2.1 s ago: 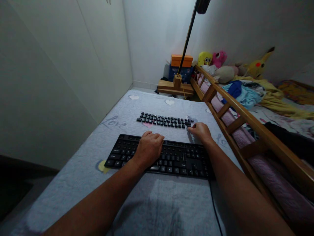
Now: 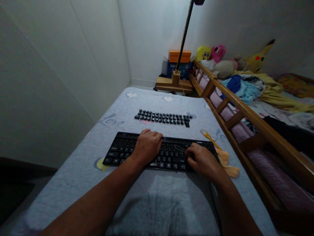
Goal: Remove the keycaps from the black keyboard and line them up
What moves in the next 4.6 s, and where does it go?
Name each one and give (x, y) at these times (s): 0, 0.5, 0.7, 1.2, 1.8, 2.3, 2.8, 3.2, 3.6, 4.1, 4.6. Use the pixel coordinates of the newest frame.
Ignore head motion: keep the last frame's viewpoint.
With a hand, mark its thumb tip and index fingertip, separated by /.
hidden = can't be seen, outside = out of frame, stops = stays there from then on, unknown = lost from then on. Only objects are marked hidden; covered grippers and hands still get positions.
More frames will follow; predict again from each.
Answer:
wire keycap puller: (184, 150) (185, 150) (186, 155) (193, 146) (193, 146) (193, 151) (193, 152) (190, 152) (189, 152) (186, 155) (187, 151)
right hand: (190, 157)/(186, 159) (192, 157)/(185, 157) (190, 159)/(182, 158) (191, 149)/(189, 153) (193, 144)/(190, 147) (188, 153)/(186, 153) (186, 154)/(184, 154) (184, 154)/(182, 153) (181, 153)/(180, 154) (181, 157)/(179, 154) (180, 153)/(179, 152)

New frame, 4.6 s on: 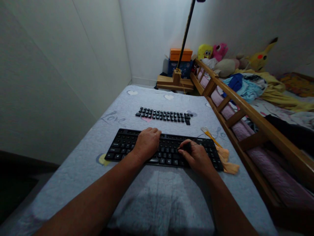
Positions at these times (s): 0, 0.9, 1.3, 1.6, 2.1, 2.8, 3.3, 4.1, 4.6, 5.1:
wire keycap puller: (187, 147) (187, 138) (191, 139) (188, 142) (195, 142) (187, 146) (198, 126) (188, 121) (188, 121) (200, 115)
small black keycap: hidden hidden hidden (176, 147) (172, 143) (177, 143) (190, 125) (184, 123) stops
left hand: (159, 137)/(160, 136) (159, 137)/(161, 137) (174, 151)/(175, 143) (174, 150)/(174, 146) (172, 147)/(173, 143) (174, 145)/(176, 142) (166, 137)/(167, 133) (164, 139)/(164, 138) stops
right hand: (181, 150)/(180, 149) (180, 146)/(180, 146) (182, 145)/(181, 144) (180, 146)/(178, 145) (187, 142)/(185, 142) (180, 146)/(176, 141) (191, 128)/(189, 125) (186, 125)/(184, 123) (186, 125)/(184, 122) (206, 112)/(198, 114)

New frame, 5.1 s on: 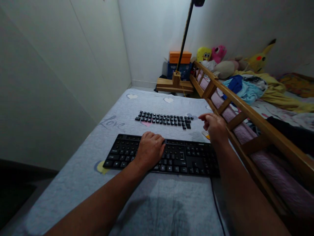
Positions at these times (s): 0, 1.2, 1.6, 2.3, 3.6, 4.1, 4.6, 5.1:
wire keycap puller: (201, 119) (187, 153) (187, 154) (187, 154) (184, 154) (184, 155) (184, 151) (185, 144)
right hand: (207, 116)/(199, 118) (180, 155)/(180, 155) (182, 156)/(180, 157) (179, 157)/(179, 157) (178, 157)/(178, 156) (177, 157)/(177, 154) (177, 155)/(177, 152) (176, 152)/(177, 149)

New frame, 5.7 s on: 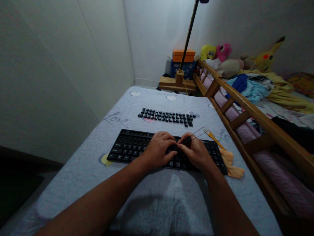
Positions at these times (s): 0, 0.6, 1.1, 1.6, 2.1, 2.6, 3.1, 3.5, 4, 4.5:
wire keycap puller: (188, 139) (192, 142) (182, 144) (190, 122) (186, 121) (187, 122) (186, 130) (184, 142) (187, 148) (187, 149)
small black keycap: (177, 147) (173, 144) (175, 143) (186, 125) (182, 124) stops
left hand: (176, 152)/(178, 146) (173, 146)/(174, 143) (174, 145)/(176, 143) (163, 137)/(166, 133) (164, 138)/(166, 136) stops
right hand: (179, 145)/(180, 143) (189, 145)/(185, 147) (178, 145)/(174, 143) (187, 125)/(185, 122) (184, 126)/(183, 124) (185, 126)/(183, 123) unknown

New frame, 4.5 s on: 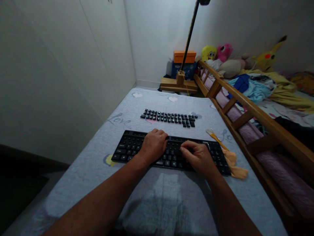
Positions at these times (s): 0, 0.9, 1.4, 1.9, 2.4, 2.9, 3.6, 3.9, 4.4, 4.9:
wire keycap puller: (190, 149) (186, 151) (186, 150) (183, 152) (183, 150) (182, 141) (191, 136) (191, 138) (196, 140) (186, 143)
left hand: (167, 141)/(167, 139) (166, 140)/(167, 139) (167, 140)/(167, 139) (167, 140)/(167, 139) (167, 141)/(167, 139) (167, 141)/(168, 140) (174, 144)/(175, 142) (177, 148)/(177, 146) (178, 148)/(178, 146) (177, 145)/(178, 142)
right hand: (182, 148)/(180, 153) (176, 151)/(176, 154) (177, 151)/(178, 153) (177, 155)/(175, 152) (176, 153)/(175, 153) (174, 150)/(174, 150) (180, 144)/(179, 145) (181, 145)/(180, 145) (189, 143)/(187, 145) (179, 146)/(177, 143)

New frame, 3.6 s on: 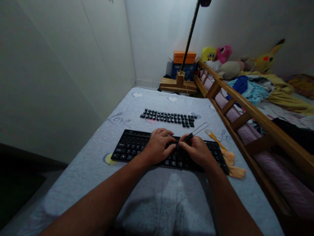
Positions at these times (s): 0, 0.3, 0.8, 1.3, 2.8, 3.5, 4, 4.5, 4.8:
wire keycap puller: (190, 136) (191, 138) (196, 140) (186, 143) (185, 123) (198, 116) (193, 137) (183, 147) (181, 148)
small black keycap: (177, 145) (177, 145) (176, 145) (177, 143) (180, 125) stops
left hand: (173, 144)/(175, 141) (176, 148)/(176, 145) (177, 148)/(177, 146) (176, 145)/(177, 142) (170, 141)/(170, 140) (170, 141)/(170, 140) (162, 140)/(167, 140) (161, 142)/(166, 142) (160, 146)/(166, 146)
right hand: (179, 143)/(179, 145) (181, 144)/(179, 145) (189, 142)/(186, 145) (178, 145)/(177, 142) (183, 126)/(181, 124) (192, 117)/(188, 119) (186, 136)/(184, 139) (176, 149)/(175, 151) (174, 149)/(172, 151)

